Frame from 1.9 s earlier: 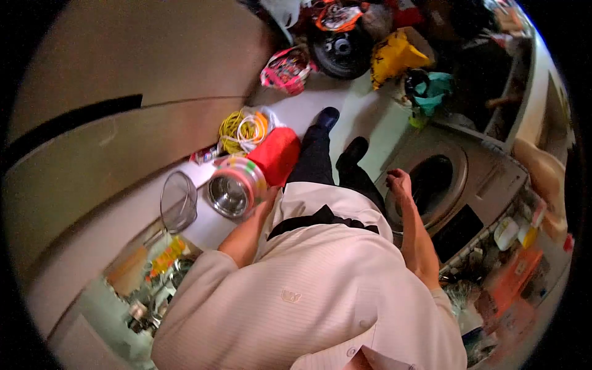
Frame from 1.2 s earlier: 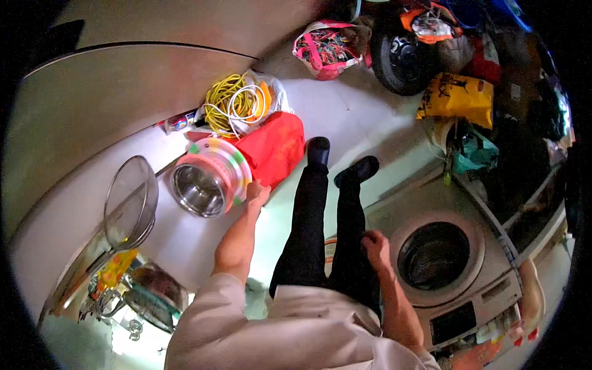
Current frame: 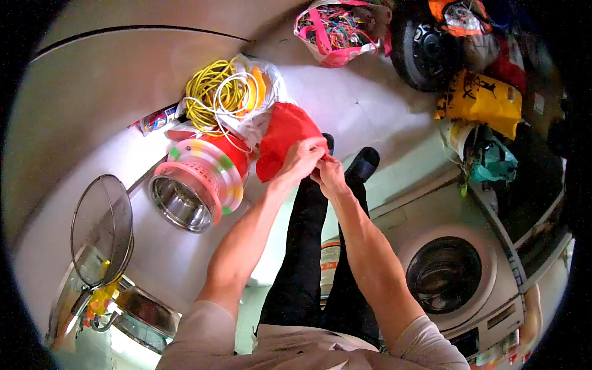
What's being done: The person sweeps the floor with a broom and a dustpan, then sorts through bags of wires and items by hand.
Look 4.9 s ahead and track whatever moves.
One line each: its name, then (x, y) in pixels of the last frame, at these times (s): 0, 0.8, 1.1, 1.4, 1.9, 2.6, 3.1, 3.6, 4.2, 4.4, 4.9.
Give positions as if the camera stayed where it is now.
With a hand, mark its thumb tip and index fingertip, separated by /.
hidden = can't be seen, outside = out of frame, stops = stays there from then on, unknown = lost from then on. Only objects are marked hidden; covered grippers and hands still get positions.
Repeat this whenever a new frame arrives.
red fabric bag: (285, 137) (292, 137) (300, 151) (299, 145) (299, 141) (375, 148) (440, 147) (431, 144) (429, 143) (426, 138) (439, 135)
left hand: (321, 148)/(322, 142) (268, 161)/(268, 163) (281, 177)/(281, 172) (271, 172)/(268, 156) (283, 160)/(280, 160) (336, 168)/(337, 164) (432, 161)/(422, 164) (419, 150)/(410, 151) (411, 151)/(406, 150) (400, 143)/(394, 140) (339, 45)/(326, 37)
right hand: (315, 154)/(312, 153) (326, 150)/(326, 154) (335, 173)/(334, 176) (348, 163)/(346, 166) (345, 165)/(344, 169) (433, 202)/(428, 204) (476, 183)/(474, 183) (470, 180)/(469, 178) (462, 164)/(465, 155) (458, 172)/(459, 164) (440, 123)/(437, 119)

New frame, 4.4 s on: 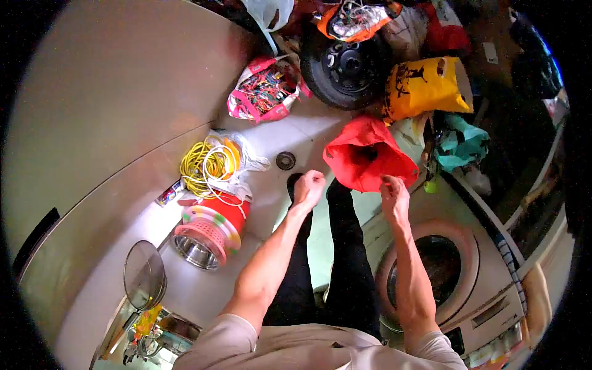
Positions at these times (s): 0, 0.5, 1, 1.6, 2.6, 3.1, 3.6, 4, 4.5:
pink and white tote bag of wires: (265, 90) (265, 90) (266, 91) (263, 87) (281, 103) (285, 118) (296, 116) (297, 121) (299, 120)
left hand: (321, 178)/(320, 175) (254, 119)/(245, 116) (247, 109)/(248, 112) (229, 113)/(231, 113) (267, 120)/(273, 122) (280, 150)/(288, 134) (288, 147)/(288, 134) (289, 139)/(293, 141) (284, 136)/(283, 130)
right hand: (384, 185)/(386, 176) (335, 155)/(336, 150) (293, 91)/(301, 79) (275, 99)/(273, 100) (254, 149)/(254, 153) (254, 160)/(254, 167) (263, 117)/(260, 123) (298, 136)/(298, 125) (281, 134)/(285, 113)

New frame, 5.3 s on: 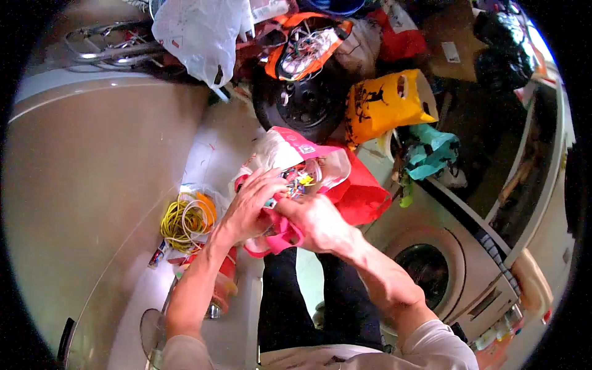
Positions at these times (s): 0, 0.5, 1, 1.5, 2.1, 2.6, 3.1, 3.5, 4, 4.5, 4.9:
pink and white tote bag of wires: (298, 171) (352, 100) (365, 102) (359, 102) (353, 102) (362, 102) (349, 108) (362, 102) (359, 102) stops
left hand: (272, 214)/(284, 189) (326, 126)/(333, 129) (356, 128)/(367, 120) (351, 132)/(352, 131) (347, 124)/(349, 117) (356, 122)/(357, 115) (313, 109)/(316, 115) (361, 114)/(360, 120) (357, 161)/(362, 145) (356, 137)/(348, 132) (356, 123)/(353, 120)
right hand: (281, 229)/(282, 211) (345, 145)/(344, 132) (335, 141)/(333, 132) (358, 118)/(351, 92) (352, 118)/(354, 119) (370, 115)/(364, 115) (375, 123)/(372, 124) (367, 142)/(365, 134) (362, 145)/(361, 140) (368, 135)/(364, 132) (353, 152)/(353, 144)

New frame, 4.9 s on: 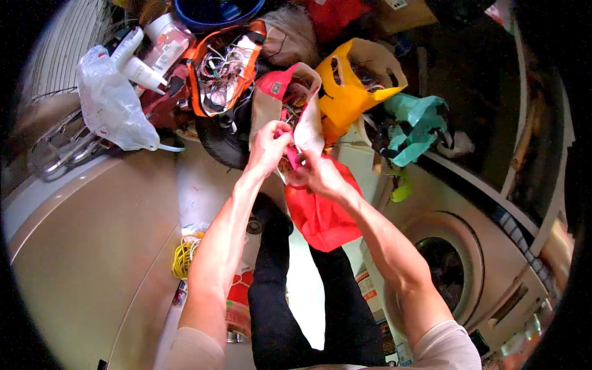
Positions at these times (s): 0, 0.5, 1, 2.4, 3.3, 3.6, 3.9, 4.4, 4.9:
left hand: (291, 135)/(290, 131) (280, 135)/(283, 126) (286, 133)/(285, 127) (285, 271)/(282, 265) (311, 177)/(308, 170) (322, 172)/(320, 167) (324, 168)/(322, 162) (326, 171)/(327, 169) (332, 173)/(330, 172)
right hand: (301, 167)/(301, 157) (284, 137)/(282, 125) (290, 122)/(291, 115) (284, 128)/(302, 117) (287, 33)/(301, 32) (276, 32)/(298, 25) (294, 34)/(299, 32) (262, 42)/(279, 35) (284, 16)/(290, 2)

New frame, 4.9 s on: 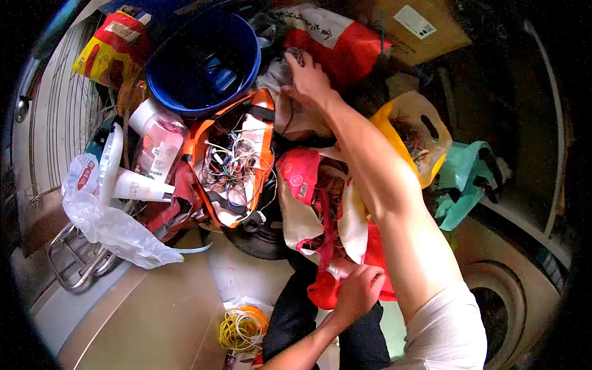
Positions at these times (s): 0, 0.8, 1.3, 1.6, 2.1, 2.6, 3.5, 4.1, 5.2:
short blue wire: hidden hidden hidden hidden (300, 88) (275, 70) (353, 175) (376, 307) outside
left hand: (381, 276)/(379, 272) (380, 273)/(377, 270) (377, 273)/(374, 268) (381, 272)/(380, 268) (381, 269)/(380, 267) (379, 266)/(377, 264) (372, 275)/(370, 267) (332, 302)/(337, 293) outside
right hand: (290, 76)/(292, 53) (303, 103)/(300, 90) (293, 64)/(291, 62) (298, 75)/(302, 72) (310, 108)/(315, 105) (282, 62)/(292, 55) (369, 169)/(358, 167) (387, 302)/(375, 297) outside

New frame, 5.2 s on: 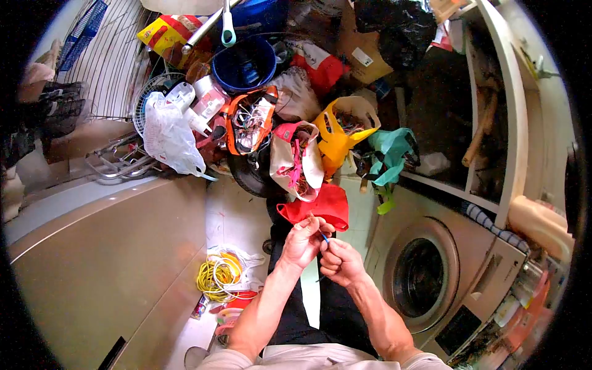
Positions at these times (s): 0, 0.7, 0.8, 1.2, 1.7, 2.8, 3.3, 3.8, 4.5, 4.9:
filled white plastic bag: (294, 94) (294, 94) (294, 94) (294, 94) (292, 94) (288, 93) (291, 94) (297, 99) (360, 77) (359, 197)
short blue wire: (325, 238) (310, 259) (302, 256) (285, 240) (270, 225) (267, 220) (272, 225) (277, 224) hidden hidden
left hand: (312, 218)/(321, 222) (300, 240)/(304, 247) (288, 235)/(293, 241) (250, 227)/(253, 232) (292, 232)/(291, 233) (292, 229)/(292, 229) (297, 233)/(295, 233) (301, 230)/(300, 230) (293, 228)/(291, 230) (308, 209)/(314, 223)
right hand: (334, 240)/(325, 248) (316, 263)/(319, 262) (310, 261)/(313, 260) (319, 161)/(319, 154) (286, 86)/(297, 87) (290, 100)/(296, 96) (287, 110)/(299, 100) (298, 106)/(298, 103) (379, 78)/(380, 76) (379, 212)/(378, 204)

